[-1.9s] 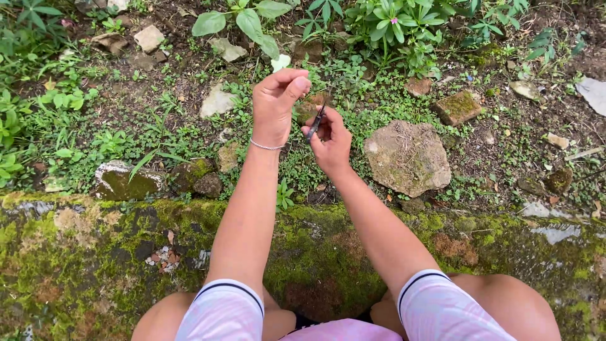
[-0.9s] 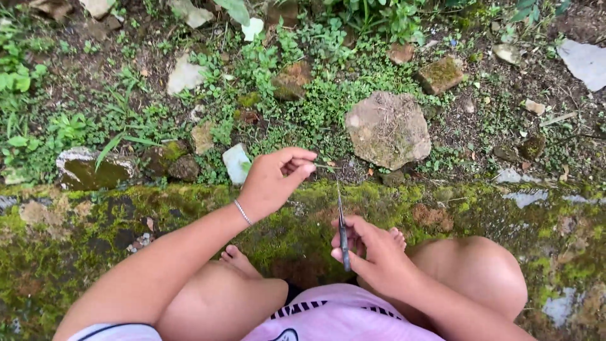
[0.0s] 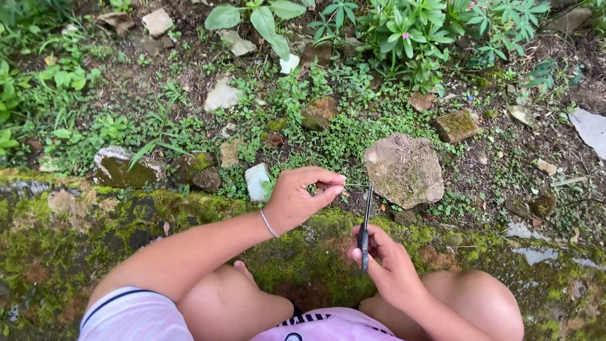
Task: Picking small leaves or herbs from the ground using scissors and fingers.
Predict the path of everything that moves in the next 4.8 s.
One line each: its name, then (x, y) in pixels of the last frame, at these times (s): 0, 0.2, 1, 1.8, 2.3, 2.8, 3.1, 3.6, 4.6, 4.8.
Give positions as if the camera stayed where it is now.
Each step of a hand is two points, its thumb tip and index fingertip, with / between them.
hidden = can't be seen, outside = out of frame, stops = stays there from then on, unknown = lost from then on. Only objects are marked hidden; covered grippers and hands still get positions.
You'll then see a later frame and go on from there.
black-handled scissors: (365, 228) (365, 224) (362, 223) (358, 225) (354, 227) (356, 227) (355, 227) (354, 226) (355, 193) (357, 189)
thin green plant stem: (348, 185) (350, 186) (348, 192) (349, 193) (351, 194) (345, 176) (352, 190) (353, 191) (355, 157) (360, 153)
left hand: (337, 189)/(341, 180) (336, 192)/(342, 183) (338, 194)/(339, 188) (340, 195)/(340, 188) (342, 197)/(342, 190) (337, 184)/(337, 176) (343, 193)/(344, 186) (343, 193)/(345, 185) (351, 160)/(352, 157) (358, 156)/(358, 155)
right hand: (353, 250)/(353, 234) (353, 249)/(353, 232) (352, 248)/(352, 231) (348, 248)/(350, 234) (345, 252)/(345, 231) (346, 250)/(348, 232) (345, 251)/(347, 231) (344, 253)/(347, 232) (343, 212)/(346, 203) (346, 208)/(348, 199)

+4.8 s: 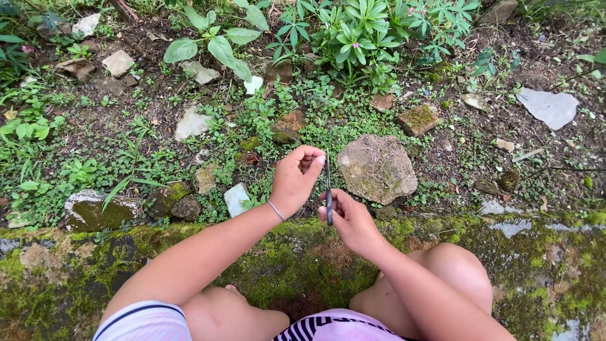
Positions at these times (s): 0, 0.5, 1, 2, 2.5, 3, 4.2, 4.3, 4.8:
black-handled scissors: (329, 190) (327, 186) (334, 173) (327, 183) stops
left hand: (323, 159)/(323, 158) (320, 156)/(321, 154) (319, 154)/(322, 149) (317, 153)/(319, 149) (317, 154)/(317, 144) (319, 156)/(318, 149) (318, 158)/(308, 126) stops
right hand: (320, 209)/(321, 201) (323, 206)/(324, 199) (324, 192)/(323, 184) (317, 203)/(320, 192) (318, 201)/(322, 192) (319, 202)/(321, 195) stops

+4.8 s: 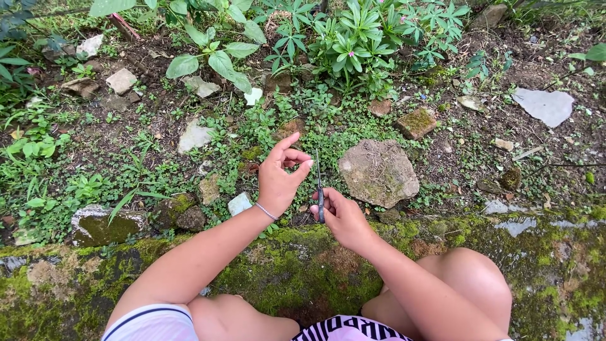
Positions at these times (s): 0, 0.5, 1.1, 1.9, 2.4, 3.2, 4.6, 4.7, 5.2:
black-handled scissors: (320, 189) (319, 190) (318, 191) (317, 193) (319, 195) (334, 204) (349, 204) (352, 201) (349, 205)
left hand: (310, 164)/(298, 134) (309, 163)/(299, 133) (309, 165)/(299, 133) (309, 164)/(300, 135) (312, 165)/(304, 139) (328, 170)/(323, 147) (335, 160)/(331, 143) (335, 157)/(335, 149) (342, 172)/(341, 166)
right hand: (312, 209)/(314, 201) (311, 211)/(314, 199) (311, 212)/(316, 201) (310, 213)/(314, 205) (316, 214)/(319, 207) (323, 224)/(336, 226) (335, 219)/(348, 219) stops

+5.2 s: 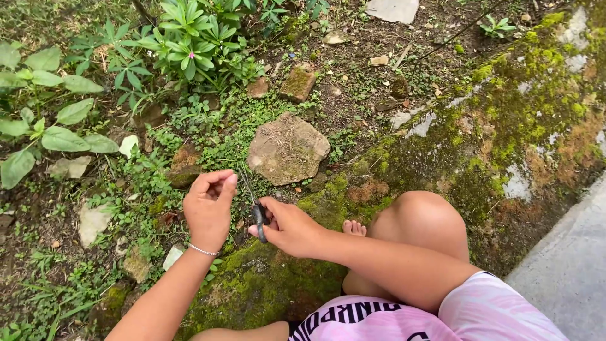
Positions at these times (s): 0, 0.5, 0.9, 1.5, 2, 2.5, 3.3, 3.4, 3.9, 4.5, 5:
black-handled scissors: (257, 207) (256, 184) (281, 149) (356, 164) (368, 160) (359, 160) (348, 159) (341, 161) (336, 160) (335, 159) (342, 161)
left hand: (234, 179)/(230, 174) (207, 181)/(192, 166) (211, 203)/(206, 186) (295, 179)/(295, 169) (321, 157)/(318, 153) (327, 157)/(328, 151) (322, 147)/(324, 144) (320, 143)/(321, 139) (323, 140)/(323, 137) (327, 140)/(327, 138) (329, 137)/(328, 126)
right hand: (249, 229)/(261, 217) (259, 208)/(253, 179) (308, 167)/(284, 143) (366, 177)/(360, 160) (375, 171)/(374, 157) (365, 170)/(370, 160) (352, 168)/(358, 162) (347, 170)/(352, 163) (341, 170)/(345, 166) (342, 167)/(343, 161) (347, 172)/(353, 160)

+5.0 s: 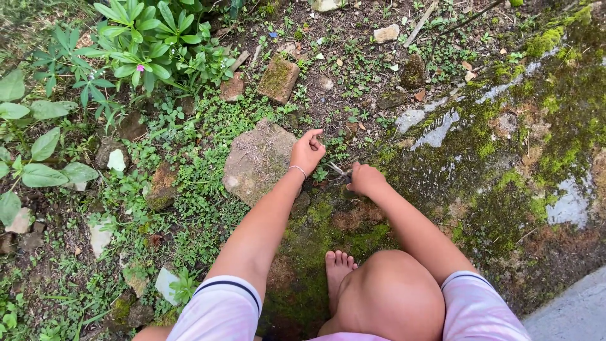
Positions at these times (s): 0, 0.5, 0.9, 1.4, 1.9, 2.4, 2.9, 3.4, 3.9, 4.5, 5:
black-handled scissors: (343, 173) (342, 148) (173, 212) (38, 287) (76, 256) (77, 258) (78, 270) (103, 270) (124, 257) (94, 314) (106, 325)
long thin grass stalk: hidden (251, 155) (101, 242) outside (5, 325) (15, 324) (65, 314) (98, 308) (90, 308) (75, 326) (28, 340)
left hand: (323, 147)/(322, 132) (247, 153)/(237, 130) (98, 251)/(78, 223) outside (2, 331)/outside (18, 328)/(11, 298) (79, 313)/(84, 287) (115, 294)/(116, 281) (123, 288)/(129, 280) (75, 321)/(84, 312) (23, 327)/(32, 316)
right hand: (347, 189)/(358, 171) (333, 168)/(334, 151) (177, 244)/(176, 214) (48, 325)/(51, 285) (89, 289)/(88, 258) (80, 289)/(85, 256) (84, 297)/(84, 273) (107, 304)/(113, 278) (126, 291)/(135, 266) outside/(110, 323) outside/(115, 334)

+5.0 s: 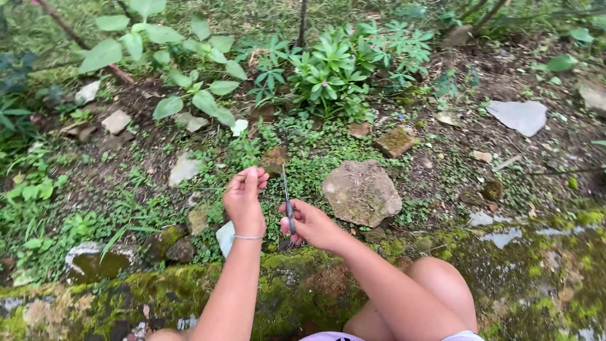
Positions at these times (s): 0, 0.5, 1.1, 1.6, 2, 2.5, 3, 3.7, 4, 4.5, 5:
black-handled scissors: (288, 203) (283, 201) (285, 199) (285, 199) (285, 198) (284, 198) (284, 198) (289, 193) (307, 178) (316, 169) (316, 169)
long thin grass stalk: (242, 182) (249, 179) (250, 179) (249, 180) (249, 180) (248, 181) (248, 181) (249, 181) (276, 194) (280, 196) (252, 192)
left hand: (252, 171)/(255, 169) (256, 173)/(258, 172) (261, 168)/(266, 168) (262, 169)/(266, 168) (262, 171)/(265, 170) (259, 171)/(263, 171) (259, 172)/(263, 172) (258, 174)/(262, 175) (284, 191)/(286, 191) (292, 188)/(294, 189) (267, 178)/(270, 177)
right hand: (283, 221)/(281, 214) (279, 219)/(277, 214) (279, 216)/(276, 212) (279, 215)/(277, 210) (280, 214)/(278, 210) (280, 215)/(278, 210) (280, 215)/(278, 210) (281, 209)/(280, 202) (293, 192)/(298, 181) (301, 183)/(306, 175) (303, 180)/(305, 173)

